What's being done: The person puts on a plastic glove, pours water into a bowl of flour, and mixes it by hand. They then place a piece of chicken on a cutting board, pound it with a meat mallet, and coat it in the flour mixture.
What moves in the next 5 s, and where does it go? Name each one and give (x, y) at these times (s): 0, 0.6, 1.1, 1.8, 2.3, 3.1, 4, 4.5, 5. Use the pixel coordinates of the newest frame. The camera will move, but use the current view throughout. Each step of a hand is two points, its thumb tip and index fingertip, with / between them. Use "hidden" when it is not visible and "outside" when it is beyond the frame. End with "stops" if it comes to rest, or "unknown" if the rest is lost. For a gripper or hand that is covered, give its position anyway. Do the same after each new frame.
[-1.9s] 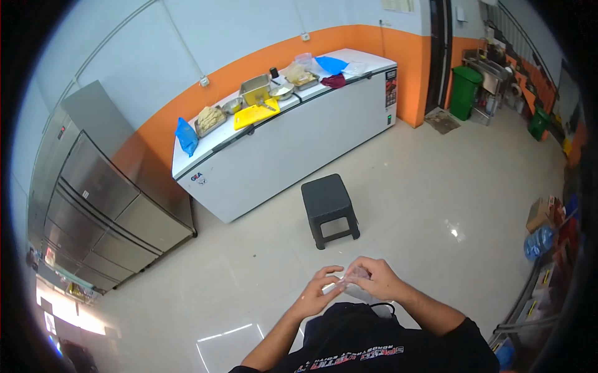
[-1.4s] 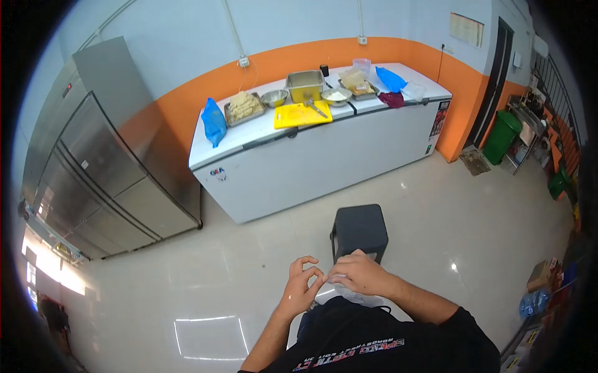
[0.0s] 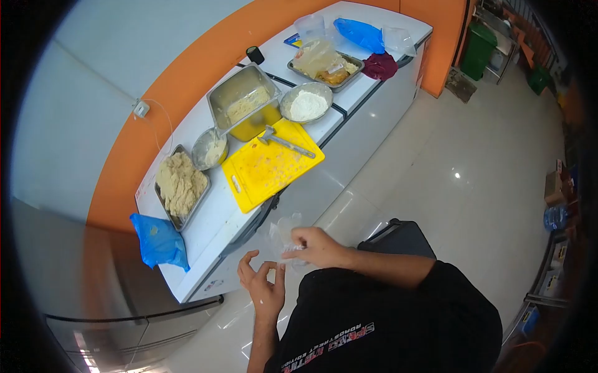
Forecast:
left hand: (282, 266)/(275, 266) (285, 205)/(284, 201) (275, 186)/(277, 184) (294, 145)/(296, 141) (338, 108)/(339, 102) (319, 107)/(318, 101) (209, 206)/(201, 211) stops
right hand: (285, 255)/(302, 247) (293, 184)/(289, 184) (292, 144)/(277, 152) (333, 103)/(306, 107) (327, 77)/(312, 85) (300, 77)/(308, 61) (250, 108)/(246, 107) (237, 113)/(240, 111) (269, 122)/(271, 119)

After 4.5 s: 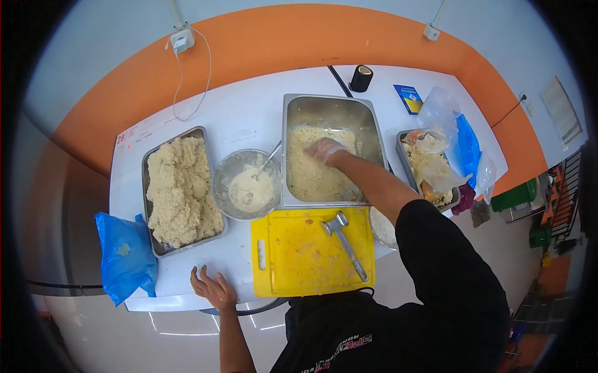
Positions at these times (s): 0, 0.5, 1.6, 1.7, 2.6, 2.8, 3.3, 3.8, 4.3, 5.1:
right hand: (309, 151)/(312, 147) (340, 193)/(341, 186) (329, 127)/(323, 133) (333, 113)/(326, 128) (342, 126)/(339, 122) (432, 125)/(432, 121) (456, 146)/(452, 152) (448, 151)/(446, 149) (457, 162)/(455, 155) (468, 132)/(463, 137)

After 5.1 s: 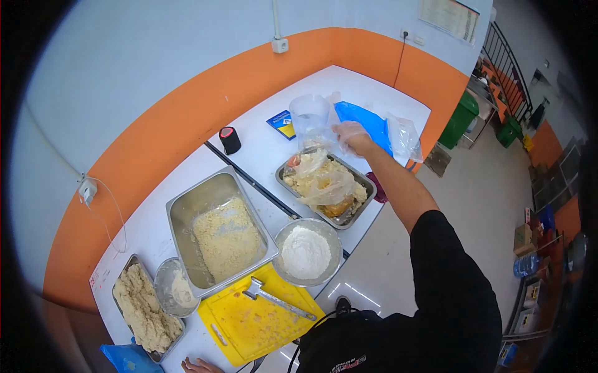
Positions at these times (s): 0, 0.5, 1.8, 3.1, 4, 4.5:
clear plastic measuring jug: (309, 115) (308, 113) (214, 130) (349, 268) stops
right hand: (332, 126)/(332, 133) (294, 106)/(297, 108) (241, 109)/(246, 118) (380, 273)/(379, 261) (385, 267)/(384, 253) (383, 266)/(388, 258)

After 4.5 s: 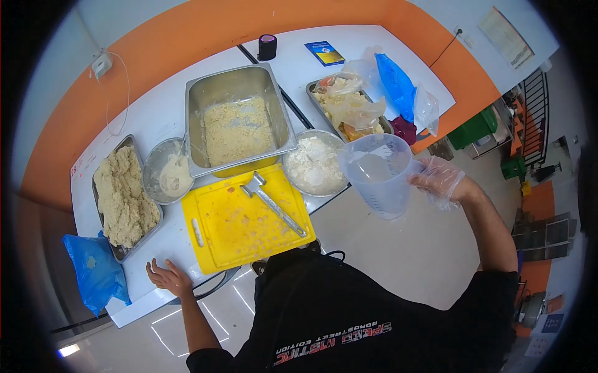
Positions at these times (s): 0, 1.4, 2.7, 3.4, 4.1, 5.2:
clear plastic measuring jug: (379, 173) (381, 172) (305, 47) (303, 54) stops
metal spoon: (181, 149) (181, 149) (181, 149) (181, 149) (155, 164) (177, 188)
left hand: (167, 259)/(153, 259) (165, 260)/(152, 260) outside (170, 144)/(170, 135) (147, 153)/(144, 151) (156, 201)/(147, 191)
right hand: (407, 179)/(410, 177) (411, 174)/(413, 173) (302, 48)/(308, 50) (333, 53)/(345, 43) (419, 150)/(422, 137) (184, 190)/(187, 188)

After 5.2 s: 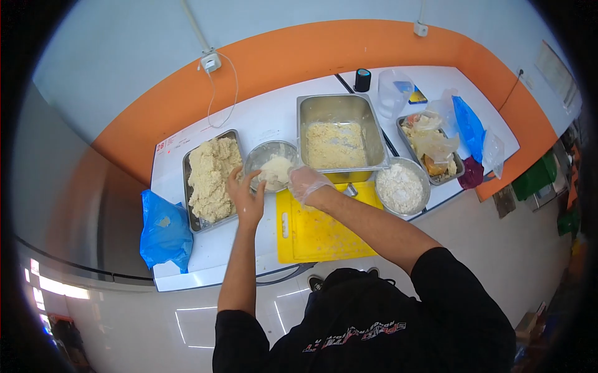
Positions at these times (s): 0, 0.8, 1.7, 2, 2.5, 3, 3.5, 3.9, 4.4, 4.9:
metal spoon: (285, 178) (369, 168) (428, 198) (434, 182) (426, 191) (427, 188) (428, 185) (422, 190) (428, 183) (432, 194)
left hand: (266, 182)/(261, 171) (284, 268)/(279, 263) (391, 205)/(386, 204) stops
right hand: (293, 180)/(294, 180) (404, 192)/(395, 191) (441, 203)/(441, 204) (443, 184)/(443, 186) (444, 189)/(442, 192) (429, 175)/(428, 177) (448, 180)/(446, 181) (438, 184)/(437, 187) (444, 182)/(441, 182) (447, 195)/(447, 196)

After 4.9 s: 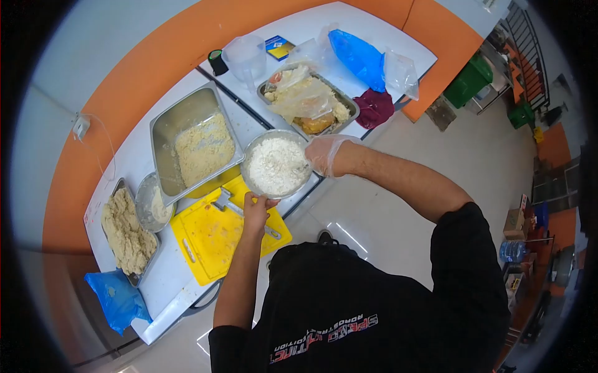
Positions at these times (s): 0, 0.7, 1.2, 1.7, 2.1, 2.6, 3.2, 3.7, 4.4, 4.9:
left hand: (266, 193)/(262, 192) (265, 192)/(261, 192) (261, 192)/(251, 185) (256, 183)/(259, 183) (259, 191)/(263, 187) (263, 190)/(262, 188) (267, 189)/(264, 189) stops
right hand: (320, 162)/(324, 162) (307, 145)/(308, 145) (297, 153)/(295, 150) (288, 164)/(284, 154) (285, 157)/(285, 151) (310, 159)/(310, 158) (281, 154)/(282, 154) (265, 161)/(267, 158) (312, 149)/(315, 150) (278, 144)/(281, 142)

